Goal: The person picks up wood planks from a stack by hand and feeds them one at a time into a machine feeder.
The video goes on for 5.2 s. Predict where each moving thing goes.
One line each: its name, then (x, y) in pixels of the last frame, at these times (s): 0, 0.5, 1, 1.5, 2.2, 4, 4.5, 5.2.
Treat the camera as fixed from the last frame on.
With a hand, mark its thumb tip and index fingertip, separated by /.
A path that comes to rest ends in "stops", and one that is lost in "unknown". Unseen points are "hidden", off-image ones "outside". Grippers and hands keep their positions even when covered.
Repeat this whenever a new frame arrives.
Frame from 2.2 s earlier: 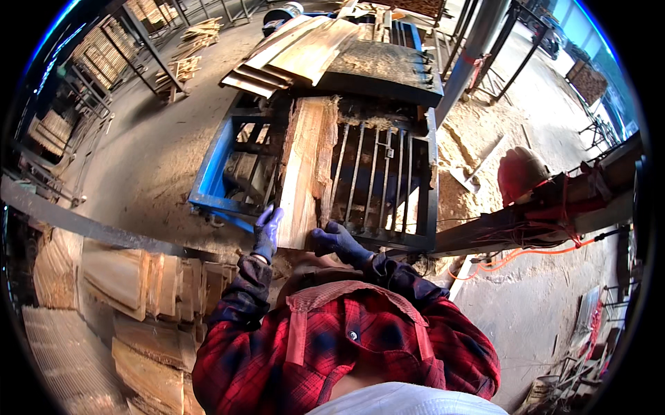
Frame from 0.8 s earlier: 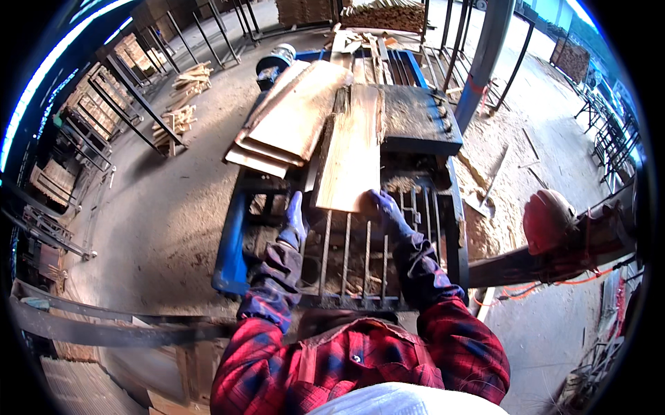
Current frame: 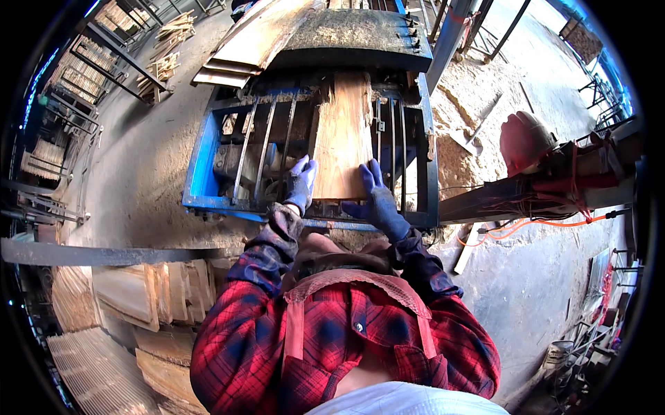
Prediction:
pale wood plank with rough edges: (342, 135) (347, 102) (345, 75) hidden hidden hidden hidden hidden
wide pale wood plank: (262, 33) (262, 33) (260, 27) (280, 46) (339, 151) hidden hidden hidden
wide plank with bark on both edges: (229, 68) (229, 68) (229, 68) (229, 68) (229, 68) (343, 88) (336, 159) (338, 140)
left hand: (314, 161)/(311, 155) (335, 128)/(331, 122) (270, 71)/(266, 50) (301, 96)/(302, 85) (304, 176)/(298, 170) (303, 139)/(311, 135) (299, 192)/(288, 184) (304, 169)/(297, 165)
right hand: (346, 204)/(366, 166) (357, 161)/(369, 129) (322, 92)/(332, 90) (298, 93)/(297, 83) (367, 189)/(366, 185) (357, 143)/(355, 135) (354, 220)/(349, 216) (345, 211)/(362, 176)

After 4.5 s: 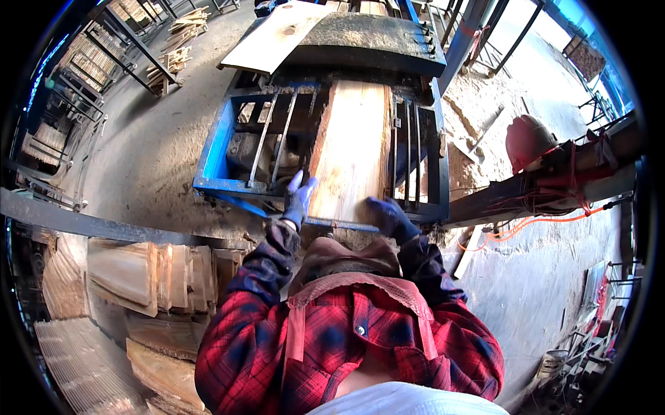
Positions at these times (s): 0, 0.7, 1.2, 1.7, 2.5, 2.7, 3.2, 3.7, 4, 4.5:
wide plank with bark on both edges: (352, 151) (355, 135) (296, 140) (300, 127) hidden hidden hidden hidden hidden hidden
pale plank with round dark knot: (276, 36) (276, 36) (276, 36) (276, 36) (342, 66) (354, 89) (335, 155) (331, 144) (314, 146) (305, 71)
left hand: (315, 180)/(303, 173) (322, 158)/(312, 156) (261, 168)/(255, 166) (267, 153)/(254, 145) (309, 115)/(311, 91) (340, 154)/(341, 132) (306, 196)/(306, 196) (296, 184)/(297, 187) (286, 186)/(286, 188) (280, 149)/(266, 127)
right hand: (368, 210)/(363, 206) (361, 200)/(379, 166) (306, 204)/(321, 166) (300, 179)/(312, 148) (406, 76)/(364, 77) (378, 121)/(370, 122) (357, 183)/(354, 187) (349, 177)/(347, 177) (331, 174)/(329, 174) (330, 107)/(323, 117)

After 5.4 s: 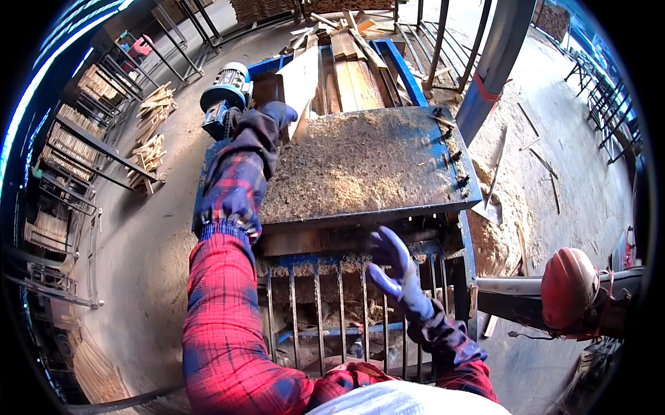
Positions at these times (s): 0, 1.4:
pale plank with round dark knot: (300, 83) (304, 334)
left hand: (299, 115)/(289, 112) (277, 359)/(275, 355)
right hand: (368, 270)/(385, 229) (335, 384)/(344, 347)

